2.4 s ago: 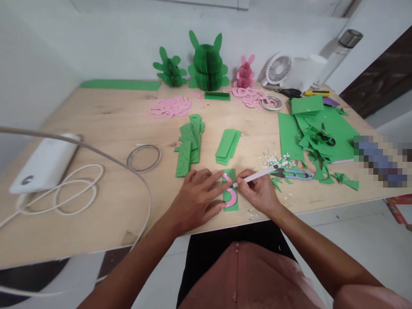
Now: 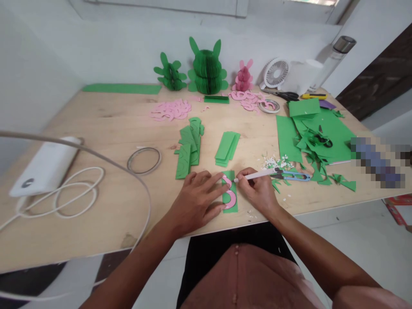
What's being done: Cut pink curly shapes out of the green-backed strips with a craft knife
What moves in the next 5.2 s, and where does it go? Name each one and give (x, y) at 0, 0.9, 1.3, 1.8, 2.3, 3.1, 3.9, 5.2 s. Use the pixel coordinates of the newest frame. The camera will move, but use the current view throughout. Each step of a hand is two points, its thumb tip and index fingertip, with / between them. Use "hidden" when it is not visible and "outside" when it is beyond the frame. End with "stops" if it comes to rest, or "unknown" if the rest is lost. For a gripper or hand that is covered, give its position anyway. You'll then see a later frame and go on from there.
white pen: (256, 174) (255, 175) (260, 176) (248, 187) (257, 215) (255, 230) stops
right hand: (240, 177)/(238, 182) (236, 177)/(235, 180) (240, 174)/(235, 173) (234, 182)/(226, 178) (241, 203)/(232, 197) (239, 215)/(231, 204) stops

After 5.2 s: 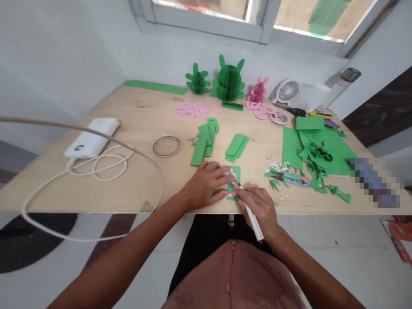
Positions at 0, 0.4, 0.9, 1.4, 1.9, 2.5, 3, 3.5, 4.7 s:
white pen: (252, 215) (250, 216) (250, 217) (249, 217) (265, 207) (258, 205) (254, 206) stops
right hand: (241, 200)/(235, 191) (240, 201)/(234, 192) (240, 200)/(234, 192) (239, 201)/(234, 192) (252, 195)/(246, 186) (250, 192)/(245, 182) (247, 192)/(243, 182) (243, 191)/(239, 183) (245, 192)/(238, 185)

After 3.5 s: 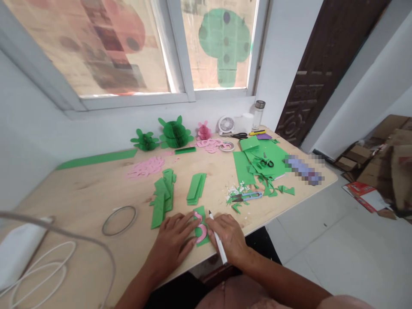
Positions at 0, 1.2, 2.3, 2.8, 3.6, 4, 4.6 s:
left hand: (192, 238)/(202, 222) (192, 237)/(202, 221) (192, 236)/(198, 219) (190, 238)/(196, 223) (194, 235)/(196, 232) (195, 232)/(196, 231) (194, 234)/(193, 238)

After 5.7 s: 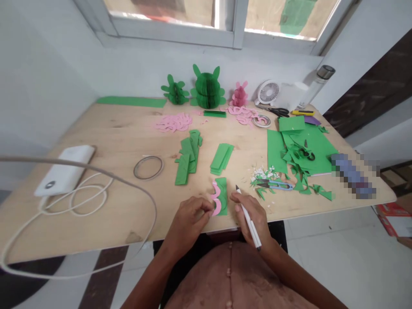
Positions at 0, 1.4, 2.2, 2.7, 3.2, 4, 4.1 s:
white pen: (249, 220) (237, 208) (239, 199) (241, 192) (241, 215) (234, 221) (237, 220)
pink curly paper template: (216, 199) (227, 197) (234, 187) (232, 178) stops
left hand: (210, 211)/(212, 215) (209, 214)/(212, 216) (214, 217)/(219, 212) (214, 216)/(218, 213) (214, 216)/(219, 211) (215, 216)/(223, 213) (215, 216)/(223, 212)
right hand: (238, 207)/(230, 197) (230, 196)/(226, 191) (240, 190)/(233, 181) (239, 185)/(235, 176) (238, 204)/(232, 193) (230, 209)/(221, 199) (233, 208)/(225, 198)

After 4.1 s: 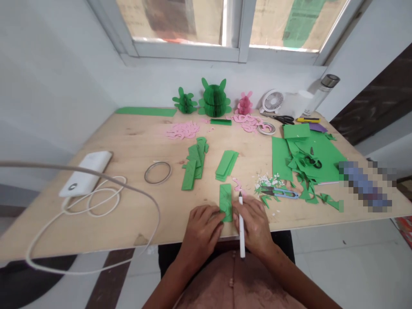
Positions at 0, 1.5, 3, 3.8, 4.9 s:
white pen: (241, 227) (247, 224) (247, 223) (246, 222) (246, 219)
green paper strip with traced outline: (225, 203) (207, 179) (181, 165) stops
thin tape ring: (158, 173) (158, 173) (154, 157) (224, 131) (225, 132)
left hand: (220, 222)/(227, 218) (206, 192)/(209, 179) (162, 166)/(170, 166) (226, 140)/(224, 134) (212, 129)/(215, 119)
right hand: (237, 214)/(230, 204) (245, 212)/(239, 203) stops

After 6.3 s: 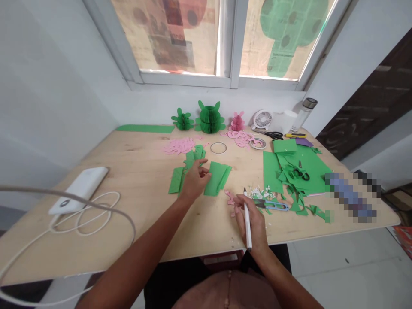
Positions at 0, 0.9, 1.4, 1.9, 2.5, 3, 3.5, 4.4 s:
white pen: (247, 221) (246, 232) stops
folded green paper strip: (214, 179) (216, 176) (213, 175) (206, 173) (214, 174) (212, 174) (211, 174) (208, 190)
left hand: (210, 175)/(208, 162) (215, 191)/(217, 181) (208, 189)/(210, 179) (199, 184)/(204, 177) (213, 184)/(211, 177) (209, 184)/(209, 185) (208, 183)/(207, 186) (202, 196)/(197, 203)
right hand: (237, 209)/(235, 198) (242, 220)/(236, 209) stops

